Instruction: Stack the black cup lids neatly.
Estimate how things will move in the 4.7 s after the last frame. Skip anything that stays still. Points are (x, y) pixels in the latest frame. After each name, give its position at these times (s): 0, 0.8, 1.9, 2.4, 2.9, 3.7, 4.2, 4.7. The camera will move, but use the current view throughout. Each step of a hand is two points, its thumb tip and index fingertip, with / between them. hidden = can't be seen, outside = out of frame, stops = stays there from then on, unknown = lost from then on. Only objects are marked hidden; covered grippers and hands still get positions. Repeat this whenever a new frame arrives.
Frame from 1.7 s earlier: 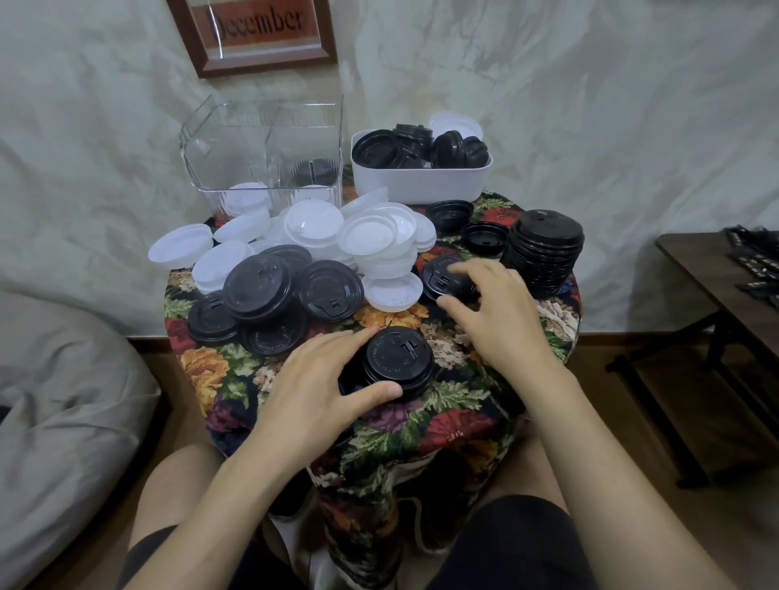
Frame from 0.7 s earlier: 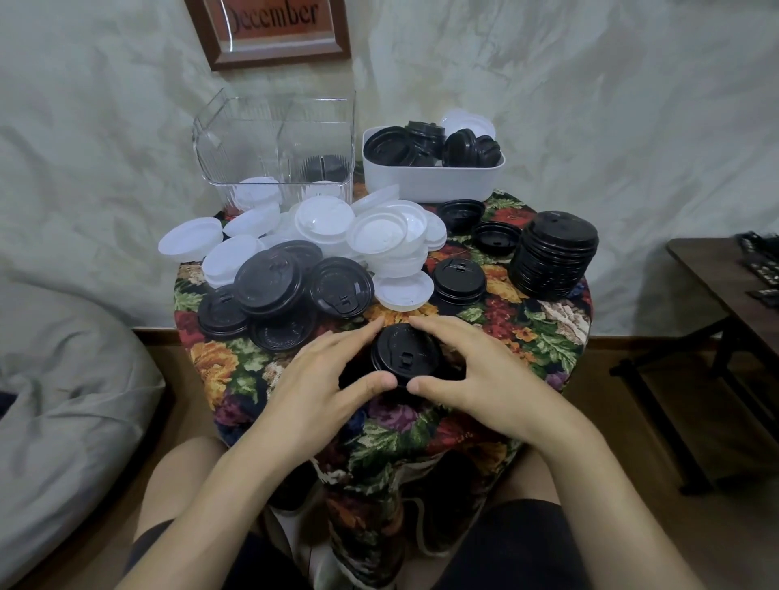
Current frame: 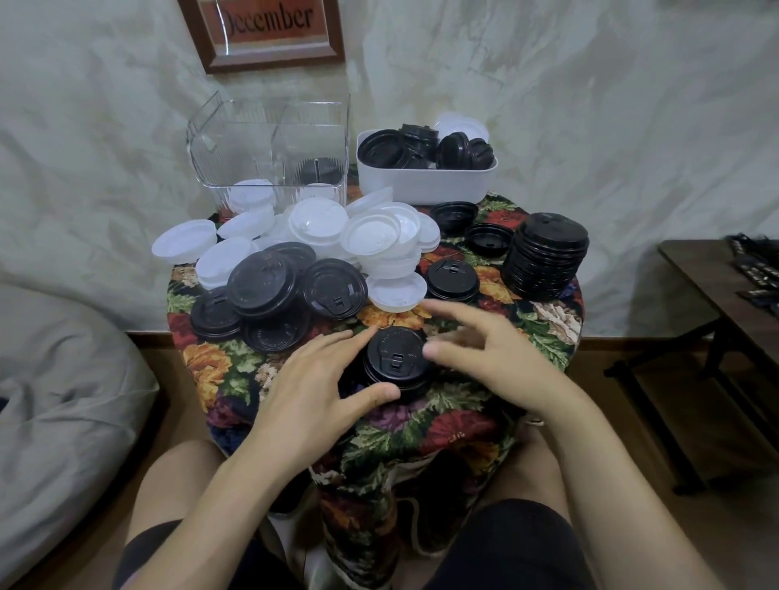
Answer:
black cup lid: (452, 279) (404, 331) (395, 341) (395, 343) stops
black cup lid: (333, 288) (333, 288) (333, 288) (333, 288) (333, 288) (333, 288) (333, 289) (374, 296)
left hand: (401, 383)/(376, 314) (395, 376)/(366, 310) (382, 370)/(369, 317) (390, 391)/(376, 316) (390, 389)/(368, 313) (390, 375)/(368, 313) (337, 324)/(333, 292) (353, 309)/(360, 304)
right hand: (422, 348)/(416, 300) (424, 342)/(420, 326) (393, 372)/(393, 307) (399, 376)/(389, 306) (384, 380)/(390, 310) (393, 379)/(394, 317) (395, 383)/(407, 314) (393, 388)/(406, 315)

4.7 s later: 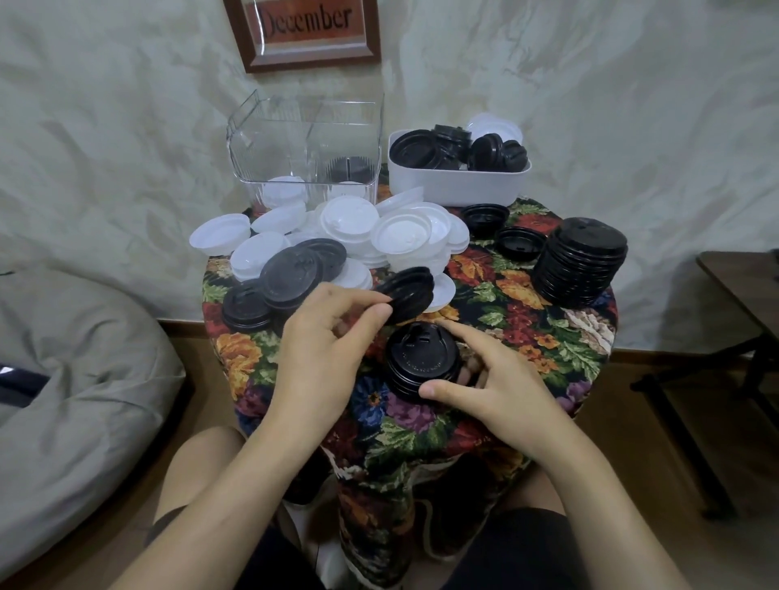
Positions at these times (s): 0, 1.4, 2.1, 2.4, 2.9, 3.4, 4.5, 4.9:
black cup lid: (405, 294) (372, 288) (375, 289) (374, 291) (382, 290) (421, 289) (475, 298) (457, 304)
black cup lid: hidden hidden hidden hidden hidden hidden (442, 296) (420, 304)
left hand: (384, 306)/(391, 302) (347, 307)/(359, 308) (350, 310)/(364, 311) (349, 310)/(361, 313) (363, 316)/(369, 316) (399, 315)/(402, 322) (409, 319)/(411, 329) (382, 298)/(397, 270)
right hand: (420, 387)/(435, 315) (402, 377)/(408, 303) (403, 373)/(402, 298) (406, 368)/(400, 303) (401, 369)/(410, 284) (415, 316)/(430, 244) (455, 332)/(457, 254) (435, 338)/(457, 255)

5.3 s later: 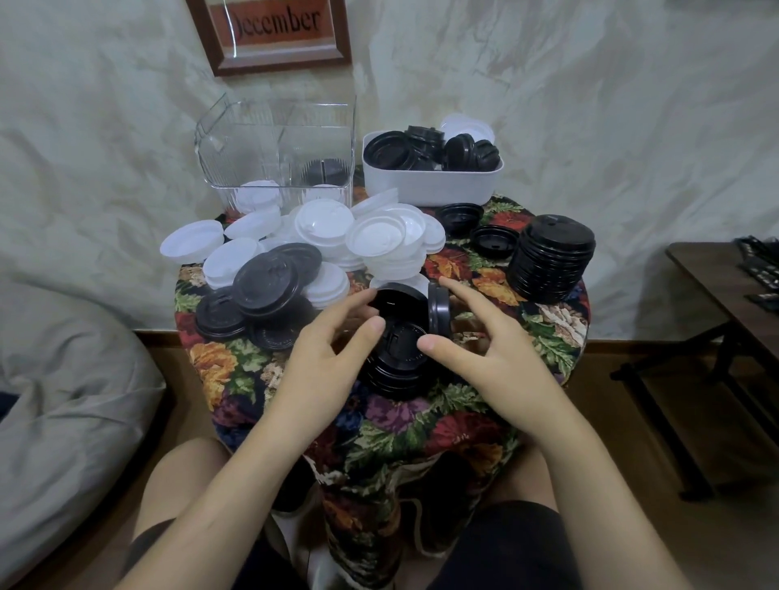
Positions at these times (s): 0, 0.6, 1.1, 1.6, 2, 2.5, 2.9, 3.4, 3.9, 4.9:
short stack of black cup lids: (398, 367) (398, 367) (398, 367) (401, 376) (399, 378) (404, 381) (411, 383) (413, 384) stops
black cup lid: (439, 313) (435, 332) (434, 341) (440, 348) (442, 361) (422, 358) (416, 361) (416, 367) (418, 364) (388, 351)
black cup lid: (397, 307) (395, 307) (396, 304) (399, 309) (394, 319) stops
left hand: (376, 318)/(378, 287) (385, 351)/(379, 307) (393, 360)/(377, 302) (400, 371)/(386, 306) (398, 375)/(392, 319) (403, 396)/(390, 325) (406, 404)/(391, 333) (412, 412)/(404, 337) (409, 404)/(395, 331) (410, 404)/(392, 331)
right hand: (419, 338)/(437, 273) (430, 356)/(433, 296) (416, 374)/(428, 299) (429, 367)/(436, 308) (427, 382)/(435, 320) (413, 381)/(419, 318) (410, 389)/(413, 324) (407, 400)/(420, 323) (426, 399)/(428, 331) (416, 312)/(419, 297)

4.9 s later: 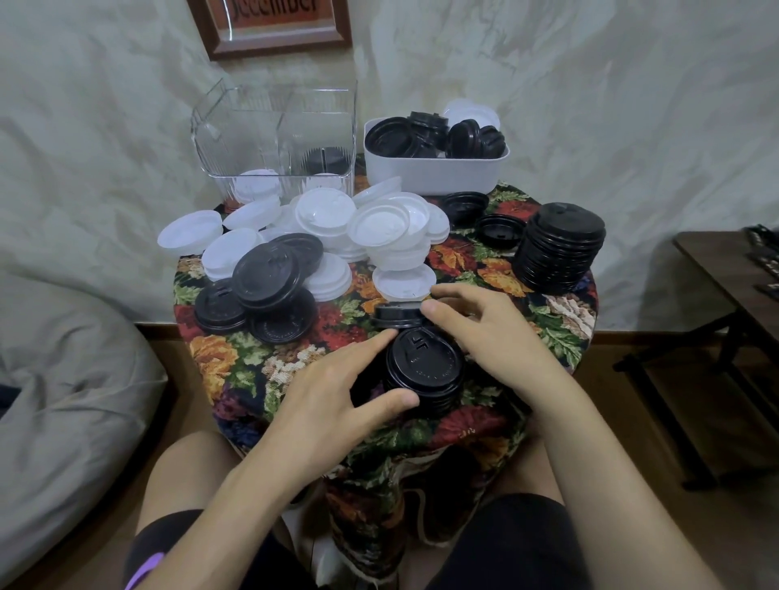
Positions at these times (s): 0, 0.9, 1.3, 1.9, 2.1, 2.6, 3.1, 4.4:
short stack of black cup lids: (425, 377) (409, 366) stops
black cup lid: (402, 315) (422, 337) (426, 332) (430, 339) (436, 339) (424, 343) (410, 345) (405, 344)
left hand: (416, 398)/(396, 323) (422, 386)/(387, 324) (413, 380)/(388, 313) (405, 376)/(391, 310) (409, 377)/(391, 319) (417, 389)/(389, 314) (409, 390)/(392, 313) (390, 360)/(386, 314)
right hand: (422, 303)/(424, 288) (429, 361)/(437, 304) (430, 351)/(433, 295) (419, 360)/(426, 294) (426, 366)/(432, 298) (421, 364)/(428, 297) (403, 368)/(412, 300) (403, 380)/(403, 299)

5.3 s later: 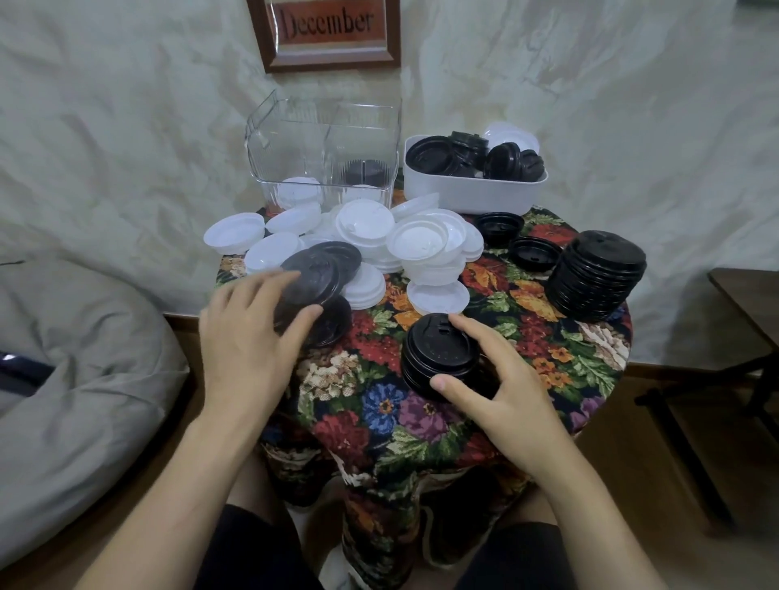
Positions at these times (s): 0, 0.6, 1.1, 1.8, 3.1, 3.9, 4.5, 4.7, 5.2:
short stack of black cup lids: (438, 359) (441, 358) (475, 349) (484, 344) (462, 355) (461, 363) stops
black cup lid: (442, 342) (444, 340) (477, 335) (486, 331) (465, 341) hidden hidden hidden hidden
large black cup lid: (308, 280) (383, 304) (399, 342) (408, 368) stops
black cup lid: (337, 258) (337, 258) (337, 258) (337, 258) (411, 273) (481, 331) (462, 342) stops
left hand: (311, 306)/(291, 278) (382, 340)/(365, 295) (403, 376)/(385, 329) (410, 403)/(402, 350) (401, 300)/(403, 297) (457, 368)/(435, 306) (459, 378)/(435, 307) (461, 378)/(437, 314) (458, 378)/(441, 321)
right hand: (435, 380)/(449, 316) (425, 391)/(448, 316) (455, 378)/(480, 308) (466, 369)/(497, 301) (449, 384)/(474, 310) (483, 356)/(496, 304) (451, 367)/(467, 297) (452, 366)/(460, 304) (458, 367)/(454, 304)

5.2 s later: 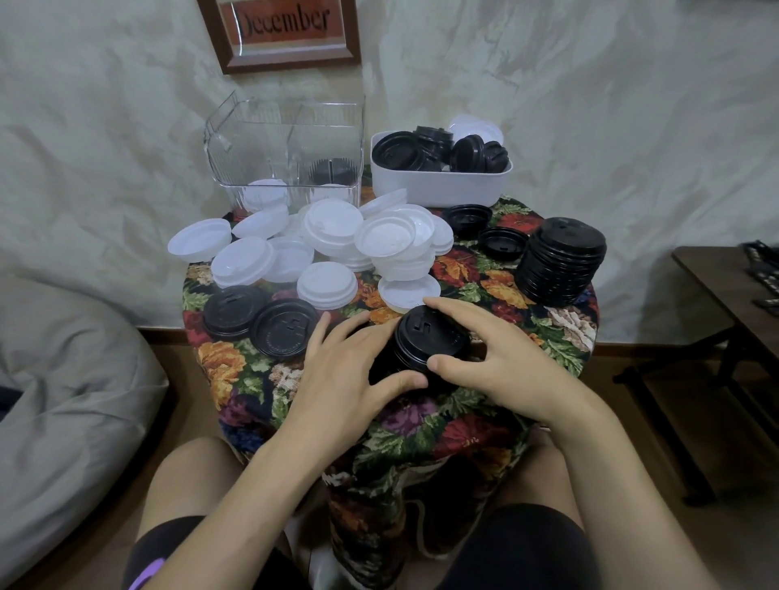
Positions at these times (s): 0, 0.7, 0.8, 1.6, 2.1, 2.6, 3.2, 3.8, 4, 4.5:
large black cup lid: (382, 364) (382, 364) (382, 364) (382, 364) (382, 364) (359, 352) (435, 283) (551, 215) (580, 208) (571, 235)
left hand: (429, 370)/(411, 315) (424, 372)/(409, 316) (423, 373)/(408, 318) (427, 376)/(410, 317) (429, 379)/(410, 309) (384, 366)/(354, 313) (465, 307)/(435, 249) (550, 238)/(533, 187) (580, 218)/(569, 187) (573, 247)/(552, 217)
right hand: (429, 360)/(423, 297) (423, 365)/(414, 301) (426, 365)/(414, 301) (424, 370)/(412, 302) (413, 370)/(428, 296) (419, 374)/(442, 292) (460, 294)/(466, 237) (572, 233)/(577, 191) (590, 219)/(608, 180) (577, 248)/(589, 216)

